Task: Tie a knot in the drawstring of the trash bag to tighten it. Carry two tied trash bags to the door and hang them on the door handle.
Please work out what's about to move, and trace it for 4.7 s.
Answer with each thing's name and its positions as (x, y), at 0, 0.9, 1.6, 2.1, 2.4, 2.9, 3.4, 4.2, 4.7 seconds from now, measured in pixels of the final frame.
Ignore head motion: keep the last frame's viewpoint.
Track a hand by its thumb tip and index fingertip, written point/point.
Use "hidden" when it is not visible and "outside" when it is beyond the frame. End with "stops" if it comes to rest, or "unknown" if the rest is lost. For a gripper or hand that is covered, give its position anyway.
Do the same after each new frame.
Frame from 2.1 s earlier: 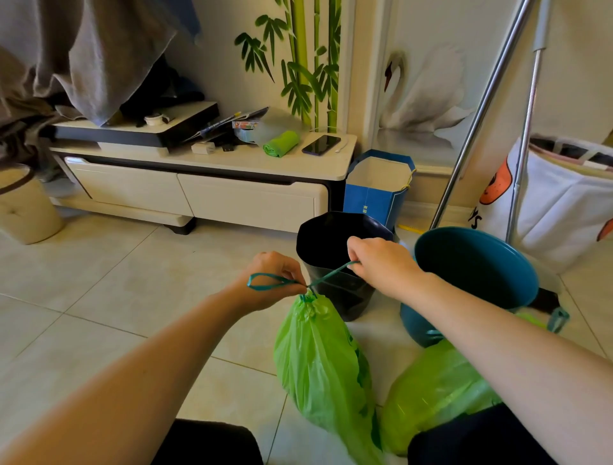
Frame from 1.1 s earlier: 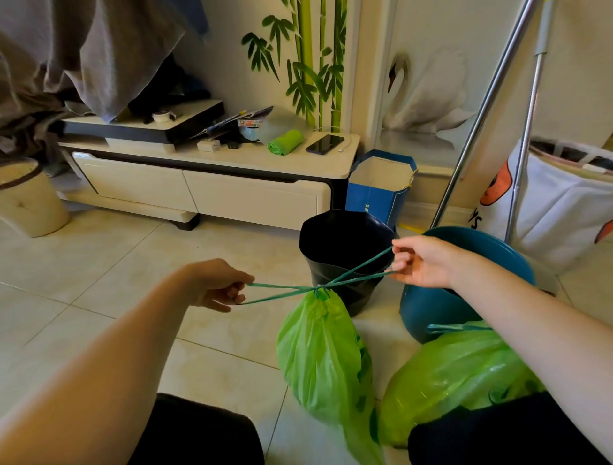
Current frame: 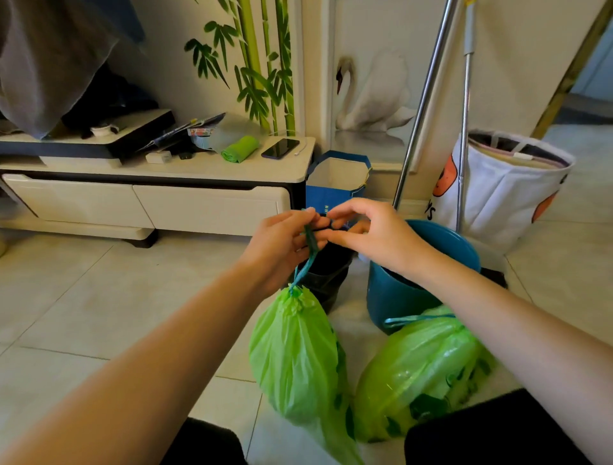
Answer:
green drawstring trash bag: (299, 362) (328, 365) (320, 367) (315, 369) (308, 361) (320, 338) (319, 308) (454, 136) hidden
green drawstring trash bag: (421, 374) (436, 369) (439, 378) (432, 380) (427, 362) (414, 336) (416, 347) (578, 200) hidden
left hand: (313, 212)/(323, 217) (384, 230)/(393, 235) (373, 236)/(381, 237) (369, 239)/(376, 241) (351, 234)/(356, 238) (348, 236)/(348, 251) (338, 250)/(342, 260) (386, 112)/(405, 123) unknown
right hand: (324, 235)/(324, 216) (484, 285)/(486, 291) (418, 305)/(412, 303) (416, 297)/(406, 295) (387, 259)/(380, 252) (350, 268)/(364, 277) (405, 304)/(410, 305) outside unknown

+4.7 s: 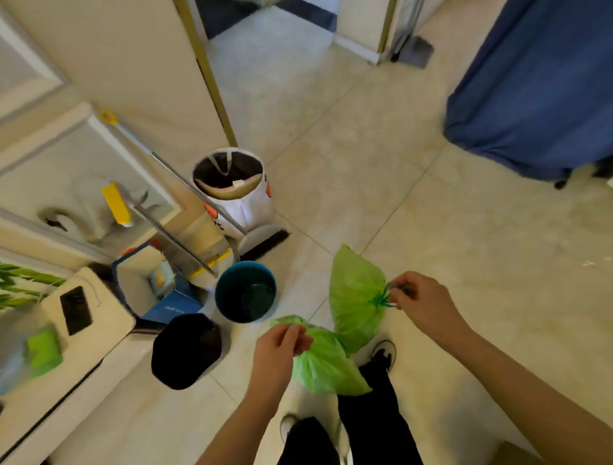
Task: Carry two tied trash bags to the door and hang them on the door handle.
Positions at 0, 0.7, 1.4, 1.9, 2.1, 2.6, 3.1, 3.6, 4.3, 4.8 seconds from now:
green drawstring trash bag: (324, 362) (497, 248) outside outside outside outside outside outside outside hidden
green drawstring trash bag: (356, 297) (558, 246) outside outside outside outside outside outside hidden hidden
left hand: (294, 328)/(308, 335) (482, 194)/(496, 197) outside outside outside outside outside outside unknown
right hand: (392, 291)/(389, 293) (612, 255)/outside outside outside outside outside outside outside unknown

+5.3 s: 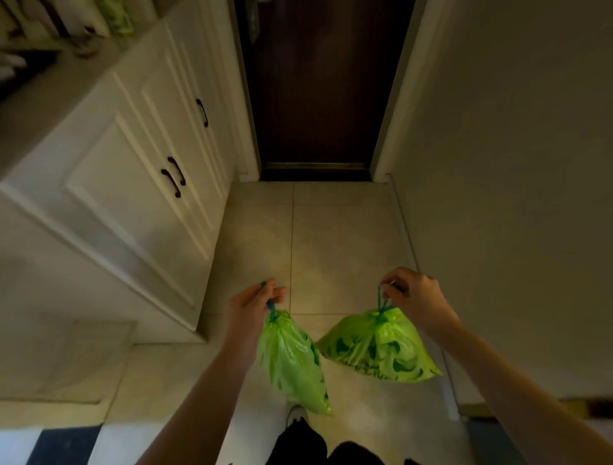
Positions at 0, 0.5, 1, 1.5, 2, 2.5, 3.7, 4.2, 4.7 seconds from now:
green drawstring trash bag: (290, 360) (289, 212) (296, 136) (294, 96) (291, 84) (282, 93) (258, 134) stops
green drawstring trash bag: (380, 347) (344, 218) (329, 142) (319, 96) (313, 77) (301, 80) (268, 131) (262, 127) (265, 126)
left hand: (272, 286)/(281, 288) (275, 168)/(281, 166) (280, 109)/(285, 107) (280, 80)/(283, 77) (275, 74)/(276, 74) (266, 90)/(268, 90) (237, 127)/(238, 128) (232, 118)/(232, 120) (243, 123)/(241, 124)
right hand: (387, 289)/(383, 290) (354, 172)/(352, 172) (336, 110)/(336, 109) (320, 78)/(319, 76) (306, 66)/(306, 69) (292, 75)/(293, 74) (259, 117)/(258, 118) (250, 108)/(249, 109) (257, 107)/(258, 108)

